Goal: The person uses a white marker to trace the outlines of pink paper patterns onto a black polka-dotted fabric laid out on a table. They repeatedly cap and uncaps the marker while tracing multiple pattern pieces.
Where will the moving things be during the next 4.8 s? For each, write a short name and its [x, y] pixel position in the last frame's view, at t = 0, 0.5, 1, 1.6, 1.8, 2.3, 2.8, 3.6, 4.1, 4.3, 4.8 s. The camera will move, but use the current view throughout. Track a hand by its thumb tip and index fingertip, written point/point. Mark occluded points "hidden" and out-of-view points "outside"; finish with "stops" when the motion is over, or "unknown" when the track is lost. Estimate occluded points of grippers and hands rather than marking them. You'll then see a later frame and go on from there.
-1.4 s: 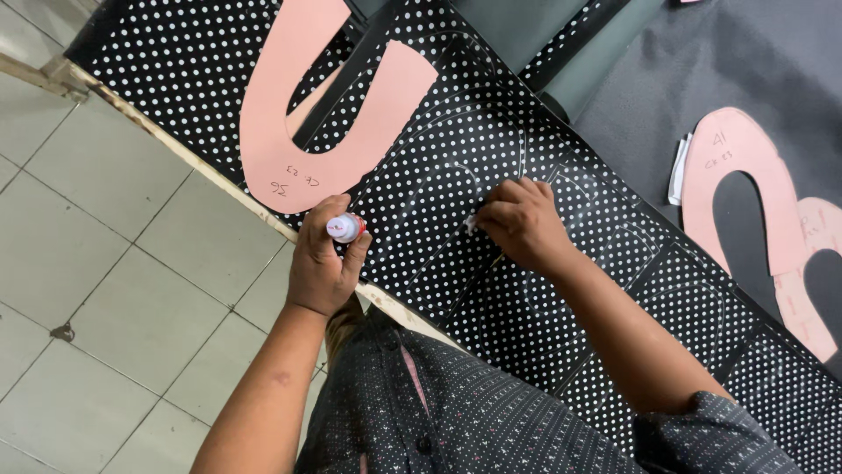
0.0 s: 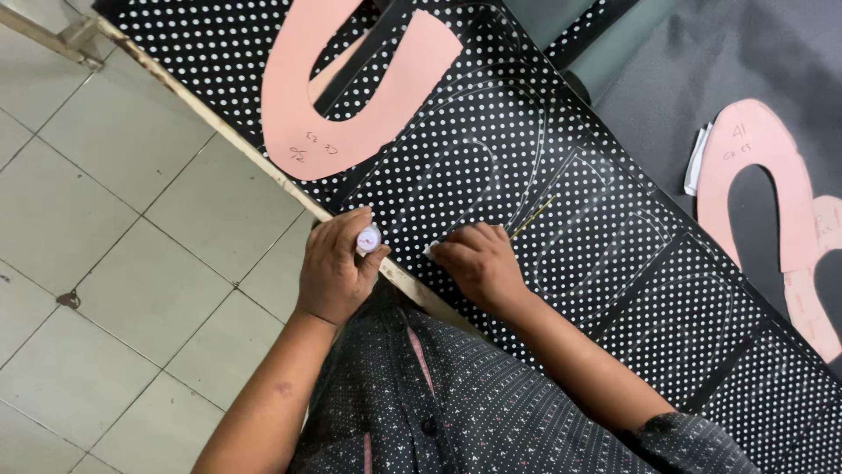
small white bottle with red label: [367, 241] [349, 237] [349, 235] [349, 236] [349, 236] [348, 237] [349, 237] [399, 262] [380, 249] [370, 245] [341, 178]
small white cloth wad: [432, 249] [411, 195] [437, 153] [431, 174] [398, 212] [456, 139] [435, 160] [425, 249] [415, 273] [400, 273] [453, 304]
left hand: [389, 247]/[367, 215] [373, 241]/[348, 212] [373, 239]/[348, 209] [371, 240]/[346, 209] [373, 240]/[348, 208] [373, 240]/[348, 210] [372, 238]/[348, 208] [390, 278]/[397, 239] [372, 269]/[395, 240] [362, 251]/[389, 239] [353, 196]/[350, 164]
right hand: [434, 250]/[433, 246] [415, 183]/[417, 189] [417, 163]/[418, 164] [417, 193]/[419, 191] [400, 197]/[401, 203] [443, 143]/[447, 144] [429, 163]/[441, 180] [436, 262]/[430, 249] [423, 263]/[415, 255] [410, 266]/[402, 256] [455, 304]/[455, 290]

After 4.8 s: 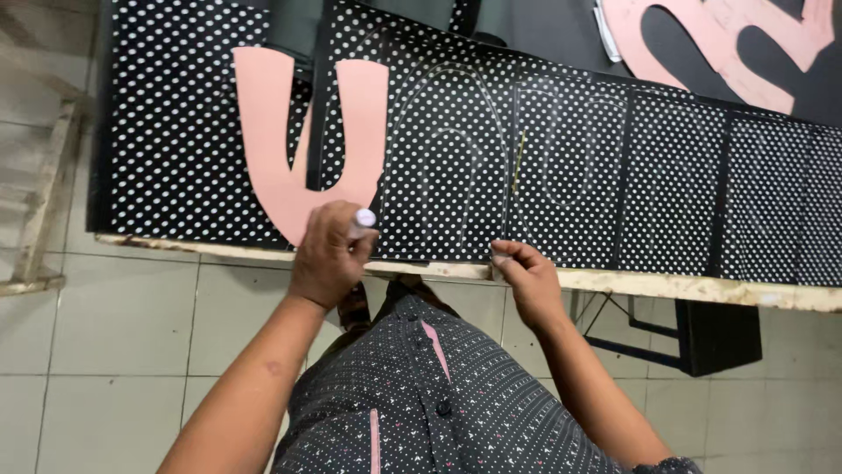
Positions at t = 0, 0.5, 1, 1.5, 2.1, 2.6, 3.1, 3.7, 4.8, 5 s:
small white bottle with red label: [359, 224] [356, 228] [358, 229] [359, 228] [359, 229] [359, 225] [403, 266] [448, 267] [459, 243] [455, 238]
small white cloth wad: [497, 261] [480, 216] [474, 205] [474, 204] [494, 196] [472, 211] [442, 273] [464, 253] [479, 240] [471, 244]
left hand: [376, 231]/[361, 209] [374, 230]/[354, 208] [376, 230]/[355, 207] [376, 231]/[355, 206] [378, 232]/[356, 208] [375, 232]/[355, 206] [414, 284]/[411, 253] [451, 294]/[461, 245] [453, 256]/[464, 229] [448, 245]/[462, 226]
right hand: [499, 259]/[491, 249] [486, 220]/[486, 214] [474, 210]/[477, 209] [475, 210]/[478, 208] [498, 202]/[498, 201] [481, 212]/[476, 210] [452, 278]/[447, 266] [471, 248]/[461, 242] [487, 240]/[477, 234] [477, 244]/[468, 240]

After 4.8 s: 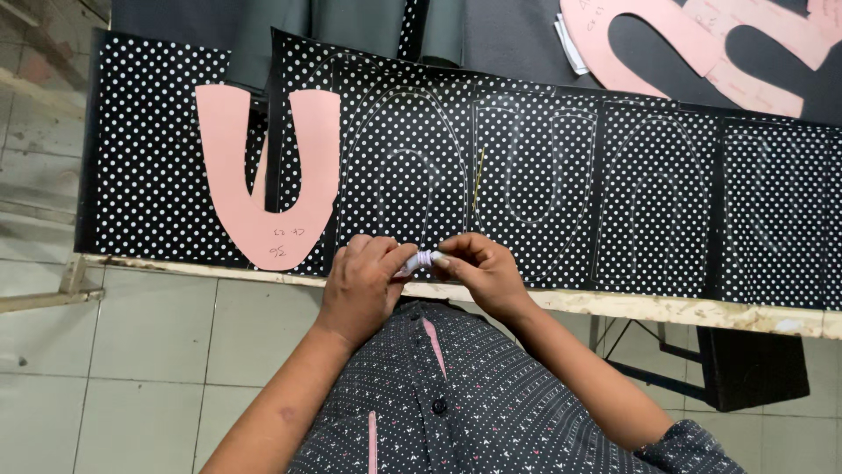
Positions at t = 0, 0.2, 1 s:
small white bottle with red label: [409, 263] [404, 258] [355, 247]
small white cloth wad: [438, 259] [434, 263] [444, 224]
left hand: [404, 276]/[413, 249] [397, 265]/[410, 247] [382, 252]/[360, 232]
right hand: [446, 260]/[437, 253] [439, 264]/[432, 260] [440, 227]/[440, 224]

